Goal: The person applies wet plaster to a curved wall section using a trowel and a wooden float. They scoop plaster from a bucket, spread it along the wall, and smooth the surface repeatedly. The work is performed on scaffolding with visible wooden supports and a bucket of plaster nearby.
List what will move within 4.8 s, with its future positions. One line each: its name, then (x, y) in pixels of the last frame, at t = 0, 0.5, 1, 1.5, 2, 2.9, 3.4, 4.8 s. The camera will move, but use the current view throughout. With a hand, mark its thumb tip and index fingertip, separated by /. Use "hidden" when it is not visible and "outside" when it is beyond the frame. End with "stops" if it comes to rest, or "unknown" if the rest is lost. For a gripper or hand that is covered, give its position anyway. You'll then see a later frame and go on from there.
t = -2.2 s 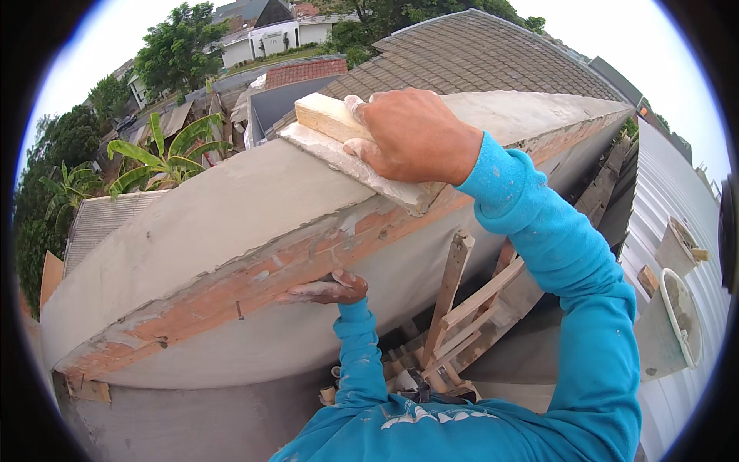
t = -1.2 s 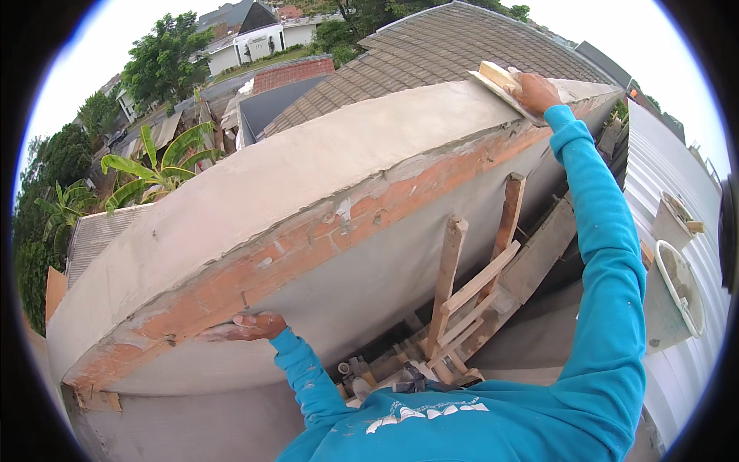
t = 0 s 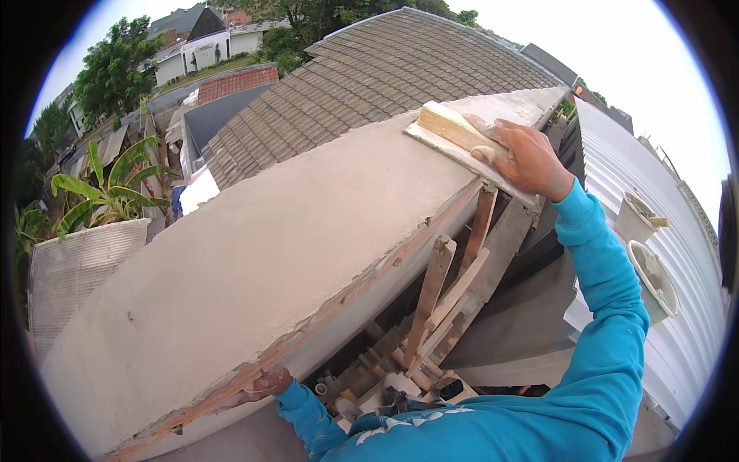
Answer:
wooden plastering float: (471, 150) (482, 151) (521, 163) (494, 149) (554, 210) (414, 134) (285, 254) outside
left hand: (248, 356)/(232, 364) (253, 357)/(230, 362) (253, 371)/(215, 396) (244, 367)/(208, 393) (251, 376)/(205, 397) (246, 375)/(206, 392) (247, 373)/(204, 394) (256, 373)/(206, 385)
right hand: (478, 150)/(485, 129) (485, 145)/(491, 128) (527, 159)/(531, 144) (498, 148)/(505, 131) (562, 209)/(574, 180) (412, 131)/(416, 104) (287, 245)/(282, 203) outside/(127, 432)

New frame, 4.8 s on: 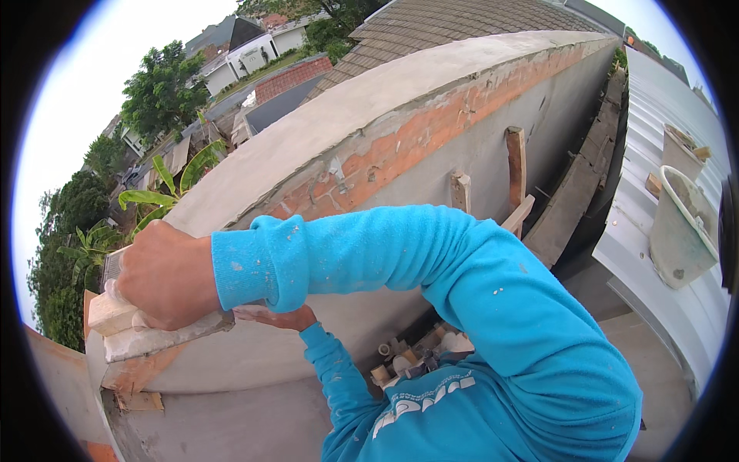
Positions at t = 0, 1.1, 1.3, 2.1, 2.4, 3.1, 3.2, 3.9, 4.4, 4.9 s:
wooden plastering float: (150, 323) (287, 440) (258, 458) (96, 425) (95, 397) (107, 380) (105, 380) (98, 353) (120, 325) (155, 260)
left hand: (272, 292)/(235, 306) outside/(268, 445) outside/(239, 458) unknown
right hand: (154, 314)/(152, 286) (372, 248)/(363, 241) (423, 186)/(425, 167) (406, 177)/(423, 168) (410, 178)/(422, 169) (407, 178)/(423, 168) (409, 180)/(426, 170) (387, 187)/(419, 166) (397, 188)/(416, 176) (385, 193)/(406, 179)

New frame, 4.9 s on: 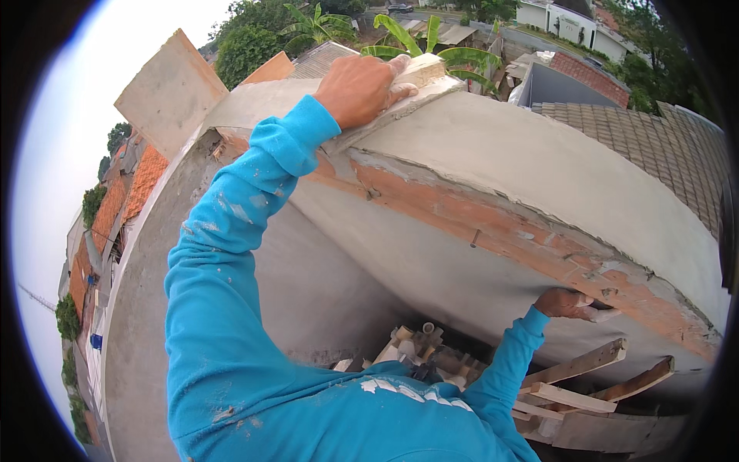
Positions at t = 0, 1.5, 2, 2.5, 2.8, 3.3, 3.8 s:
wooden plastering float: (395, 98) (431, 123) (413, 106) (458, 109) (491, 151) (465, 119) (466, 107)
left hand: (404, 92)/(399, 58) (451, 116)/(433, 77) (430, 93)/(412, 63) (477, 99)/(456, 65) (507, 140)/(499, 87) (496, 114)/(483, 70) (483, 102)/(470, 60)
right hand: (594, 294)/(610, 302) (578, 284)/(595, 290) (581, 291)/(608, 304) (575, 291)/(603, 302) (588, 288)/(613, 302) (576, 289)/(605, 302) (574, 291)/(603, 302)

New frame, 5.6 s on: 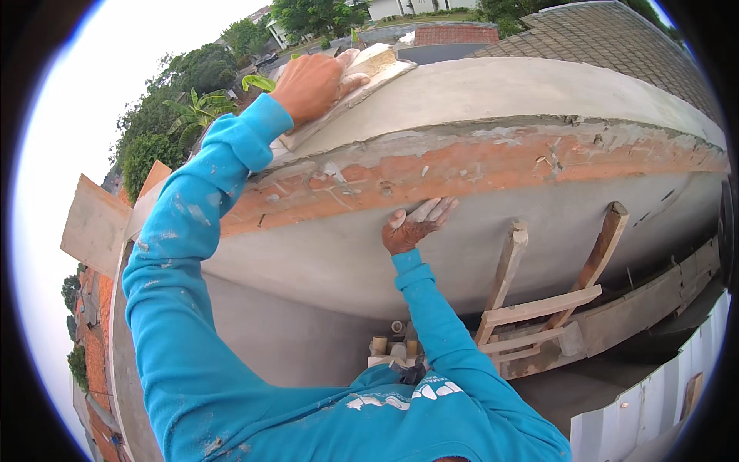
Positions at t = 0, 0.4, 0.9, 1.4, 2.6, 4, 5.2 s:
wooden plastering float: (350, 90) (313, 253) (326, 302) (376, 299) (422, 299) (352, 324) (337, 335)
left hand: (367, 83)/(357, 52) (310, 264)/(313, 193) (321, 292)/(324, 277) (379, 294)/(388, 275) (428, 297)/(436, 275) (363, 323)/(357, 312) (341, 334)/(335, 324)
right hand: (402, 210)/(438, 197) (410, 207)/(446, 187) (486, 314)/(507, 293) unknown

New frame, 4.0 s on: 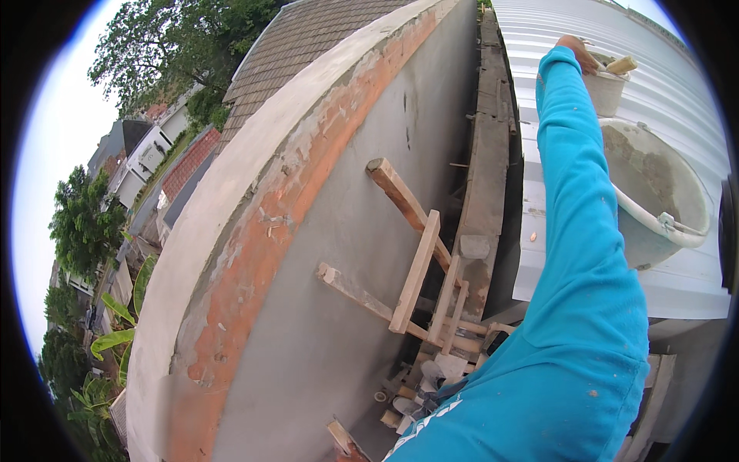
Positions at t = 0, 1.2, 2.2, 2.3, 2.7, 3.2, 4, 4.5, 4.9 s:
wooden plastering float: (346, 442) (355, 457) outside outside (315, 459) outside outside (341, 461) (322, 423)
small white bucket of plaster: (604, 88) (540, 70) (514, 67) (512, 66) (500, 58) (447, 131) (394, 262) (398, 256) (393, 262)
wooden-handled trowel: (618, 66) (554, 28) (498, 21) (494, 20) (470, 6) (406, 77) (383, 206) (385, 208) (380, 214)
left hand: (349, 433)/(338, 433) (354, 453)/(344, 453) outside outside (311, 458)/(299, 456) outside outside (338, 461)/(323, 459) (323, 422)/(304, 412)
right hand: (578, 48)/(595, 67) (566, 15)/(572, 25) unknown

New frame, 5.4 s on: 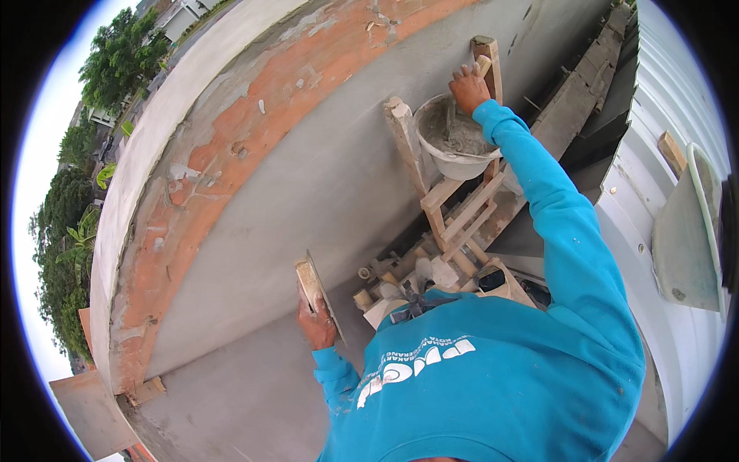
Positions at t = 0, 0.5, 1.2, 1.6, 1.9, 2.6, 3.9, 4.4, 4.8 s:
wooden plastering float: (316, 295) (311, 314) (320, 288) (324, 268) (318, 264) (316, 282) (323, 302) stops
wooden-handled trowel: (471, 79) (480, 86) (509, 118) stops
large pale green bucket: (688, 231) (688, 231) (688, 231) (688, 231) (688, 231) (696, 187) (555, 126) (555, 145) (555, 142)
left hand: (318, 295)/(299, 281) (309, 316)/(295, 306) (315, 288)/(303, 277) (318, 269)/(308, 257) (317, 261)/(305, 244) (314, 280)/(301, 266) (322, 301)/(309, 291) stops
right hand: (459, 91)/(457, 87) (487, 80)/(487, 76) (516, 64)/(520, 47) unknown

